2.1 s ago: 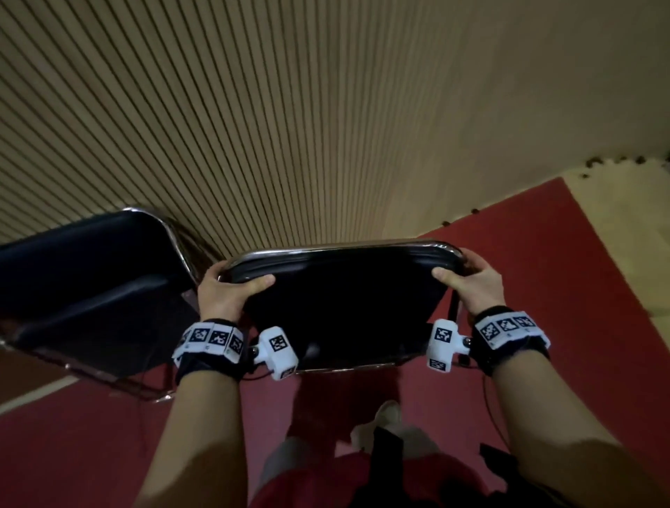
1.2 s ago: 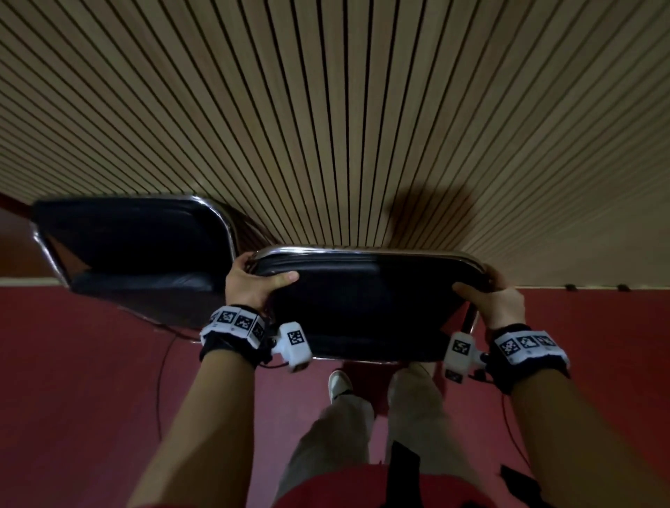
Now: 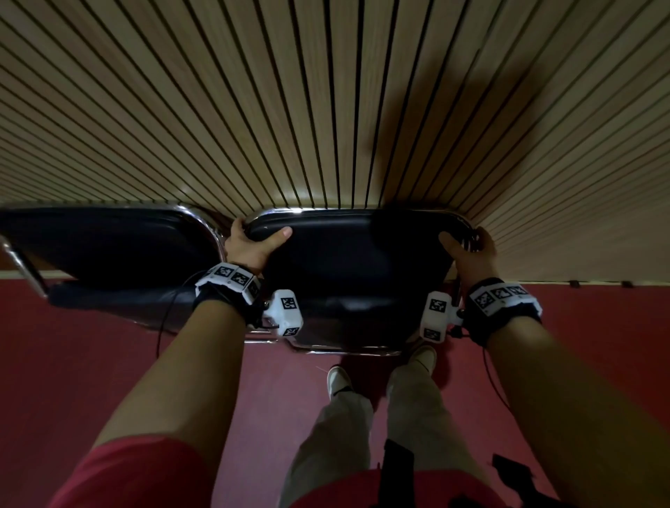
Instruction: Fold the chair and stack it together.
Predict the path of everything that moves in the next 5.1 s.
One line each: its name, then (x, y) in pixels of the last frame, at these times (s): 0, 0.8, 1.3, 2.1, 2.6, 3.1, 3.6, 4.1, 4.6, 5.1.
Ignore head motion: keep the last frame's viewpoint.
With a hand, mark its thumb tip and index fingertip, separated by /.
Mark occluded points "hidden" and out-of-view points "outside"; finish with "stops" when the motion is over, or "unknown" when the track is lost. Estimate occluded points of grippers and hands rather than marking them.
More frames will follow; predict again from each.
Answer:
black padded folding chair with chrome frame: (356, 283) (355, 282) (355, 280) (395, 316) stops
left hand: (289, 225)/(241, 217) (290, 304)/(287, 308) unknown
right hand: (440, 231)/(477, 231) (422, 306)/(423, 313) (422, 303)/(427, 304) (603, 311)/(590, 310) outside unknown

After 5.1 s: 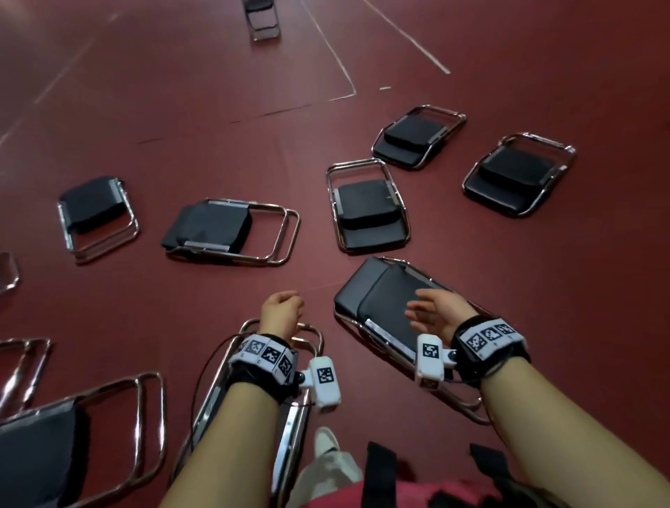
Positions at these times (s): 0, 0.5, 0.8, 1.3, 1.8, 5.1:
left hand: (298, 299)/(299, 290) (329, 190)/(332, 185) (352, 155)/(355, 152) (394, 129)/(397, 127) (396, 154)/(401, 156) (362, 274)/(360, 281)
right hand: (415, 291)/(412, 294) (412, 209)/(409, 209) (429, 174)/(426, 174) (444, 167)/(444, 168) (423, 197)/(423, 198) (352, 313)/(354, 309)

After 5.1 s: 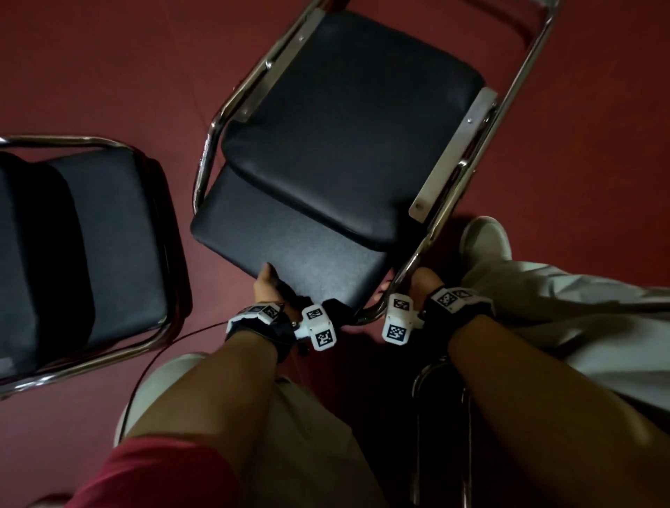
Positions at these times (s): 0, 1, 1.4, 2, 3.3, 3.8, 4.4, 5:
black padded folding chair with chrome frame: (345, 147) (346, 102) (396, 25) hidden hidden hidden hidden hidden
left hand: (278, 258)/(307, 262) (243, 229)/(291, 233) (280, 171)/(333, 202) unknown
right hand: (406, 276)/(386, 274) (443, 222)/(444, 217) (546, 164)/(559, 147) unknown

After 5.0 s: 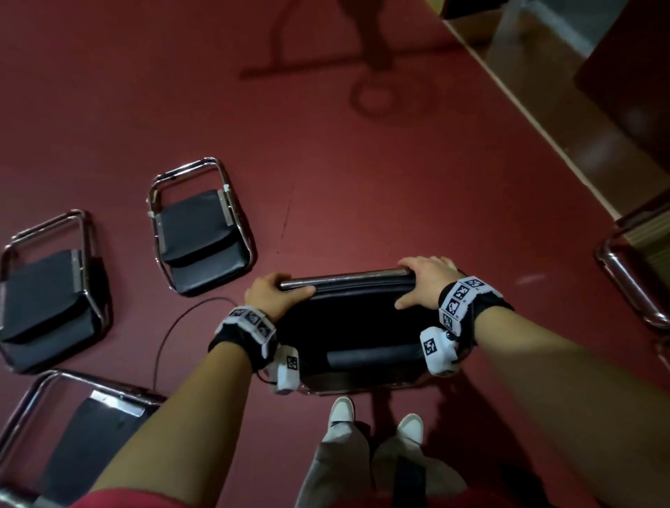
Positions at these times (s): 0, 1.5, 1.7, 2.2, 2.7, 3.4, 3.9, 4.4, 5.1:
black padded folding chair with chrome frame: (354, 330) (469, 345) (545, 387) outside outside outside outside outside outside
left hand: (316, 287)/(291, 280) (417, 280)/(391, 256) (514, 315)/(467, 279) outside outside outside outside outside outside
right hand: (391, 301)/(398, 262) (570, 363)/(584, 362) (648, 431)/(644, 424) outside unknown

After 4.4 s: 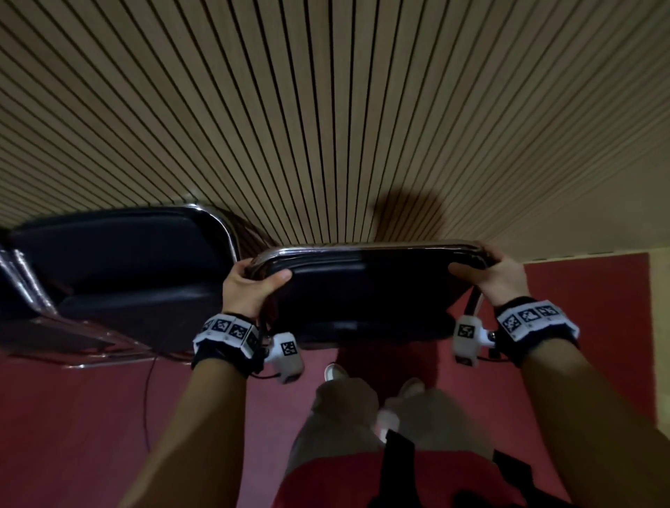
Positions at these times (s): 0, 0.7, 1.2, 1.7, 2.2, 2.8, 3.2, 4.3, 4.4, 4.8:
black padded folding chair with chrome frame: (366, 296) (353, 260) (355, 260) (369, 250) (369, 243) (367, 253) (378, 250) hidden hidden hidden
left hand: (285, 273)/(262, 263) (270, 234)/(245, 234) (277, 234)/(254, 234) (293, 223)/(270, 225) (297, 201)/(270, 211) unknown
right hand: (452, 267)/(468, 248) (417, 214)/(440, 196) (424, 214)/(445, 198) (436, 202)/(459, 186) (431, 186)/(463, 188) (416, 253)/(419, 263) (408, 252)/(410, 259) outside outside outside

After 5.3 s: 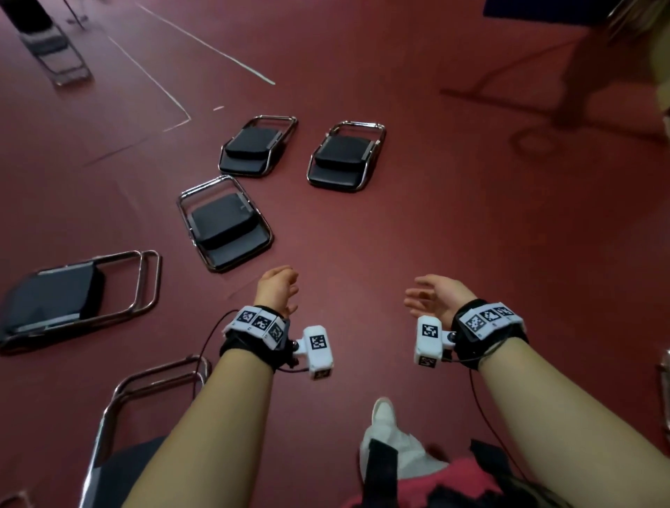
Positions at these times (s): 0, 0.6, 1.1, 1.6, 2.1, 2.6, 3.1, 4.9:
left hand: (296, 273)/(296, 264) (264, 140)/(264, 136) (277, 89)/(280, 88) (280, 62)/(282, 63) (289, 38)/(291, 37) (301, 36)/(302, 35) (307, 43)/(307, 44) (310, 167)/(310, 171)
right hand: (417, 277)/(413, 279) (343, 131)/(340, 133) (335, 95)/(333, 97) (328, 64)/(327, 69) (325, 50)/(324, 50) (331, 49)/(330, 50) (318, 57)/(318, 60) (326, 171)/(325, 169)

